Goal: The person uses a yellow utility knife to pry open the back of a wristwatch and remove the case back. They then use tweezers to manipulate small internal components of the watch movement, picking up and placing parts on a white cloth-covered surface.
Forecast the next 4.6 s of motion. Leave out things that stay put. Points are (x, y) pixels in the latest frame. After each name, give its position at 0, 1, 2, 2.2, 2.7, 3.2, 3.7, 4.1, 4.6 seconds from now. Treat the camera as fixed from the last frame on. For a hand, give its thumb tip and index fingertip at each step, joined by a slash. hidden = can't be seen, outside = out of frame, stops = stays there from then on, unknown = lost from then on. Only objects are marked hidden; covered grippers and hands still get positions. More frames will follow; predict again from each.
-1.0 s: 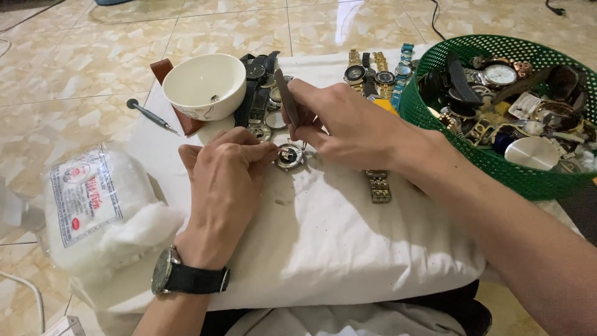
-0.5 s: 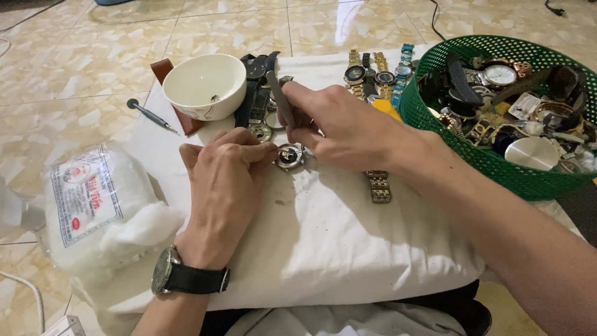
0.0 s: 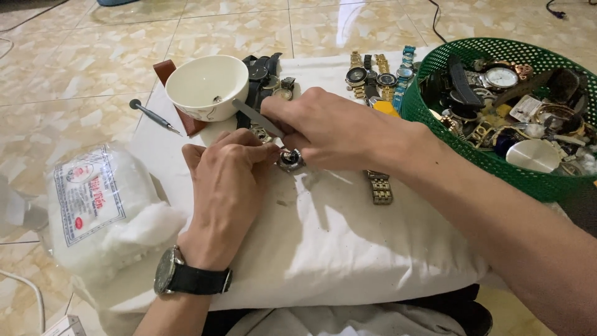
metal tweezers: (262, 121) (300, 95) (479, 51) (481, 51) (249, 32) (318, 40) (322, 105) (325, 101) (330, 105)
left hand: (267, 161)/(280, 151) (270, 160)/(280, 150) (272, 145)/(271, 120) (302, 165)/(277, 126) (301, 175)/(274, 135) (297, 174)/(274, 145) (295, 172)/(270, 147) (295, 172)/(273, 142) (298, 173)/(279, 140)
right hand: (292, 138)/(290, 132) (308, 125)/(303, 113) (463, 74)/(470, 57) (467, 69)/(474, 52) (241, 58)/(242, 36) (294, 66)/(294, 59) (313, 124)/(308, 118) (313, 120)/(308, 114) (321, 117)/(314, 115)

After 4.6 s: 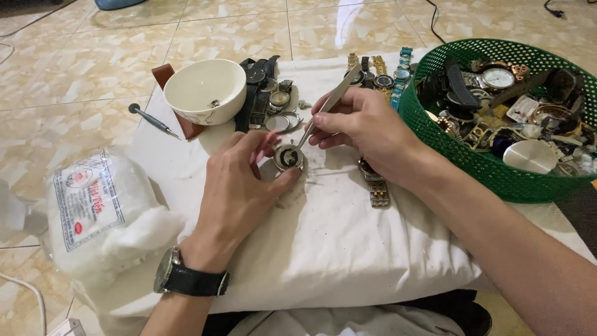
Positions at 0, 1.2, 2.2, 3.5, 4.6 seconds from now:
metal tweezers: (327, 105) (373, 68) (516, 39) (344, 100) (342, 76)
thin red tool: (268, 143) (259, 155) (263, 151) hidden (193, 194)
left hand: (296, 173)/(278, 141) (295, 174)/(268, 135) (296, 173)/(273, 130) (294, 167)/(262, 122) (305, 178)/(281, 129)
right hand: (319, 117)/(312, 115) (372, 67)/(362, 72) (508, 47)/(509, 39) (337, 113)/(336, 115) (344, 77)/(332, 83)

